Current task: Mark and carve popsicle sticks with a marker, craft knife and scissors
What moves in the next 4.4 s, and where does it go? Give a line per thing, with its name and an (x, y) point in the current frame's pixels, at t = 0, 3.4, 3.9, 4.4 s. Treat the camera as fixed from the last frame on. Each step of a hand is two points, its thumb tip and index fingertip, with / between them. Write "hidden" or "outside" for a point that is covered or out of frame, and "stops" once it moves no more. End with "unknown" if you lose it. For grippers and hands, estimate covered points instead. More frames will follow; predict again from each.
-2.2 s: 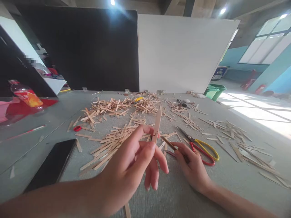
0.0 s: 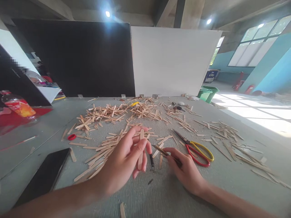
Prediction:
notched wooden popsicle stick: (141, 150) (145, 132) (148, 141) (145, 136)
tan-handled craft knife: hidden (153, 184) (153, 178) (158, 176)
left hand: (149, 136)/(150, 130) (149, 141)/(154, 138) (149, 151)/(150, 134) (145, 138)/(134, 142)
right hand: (167, 156)/(162, 153) (169, 178)/(163, 179) (168, 170)/(164, 175) unknown

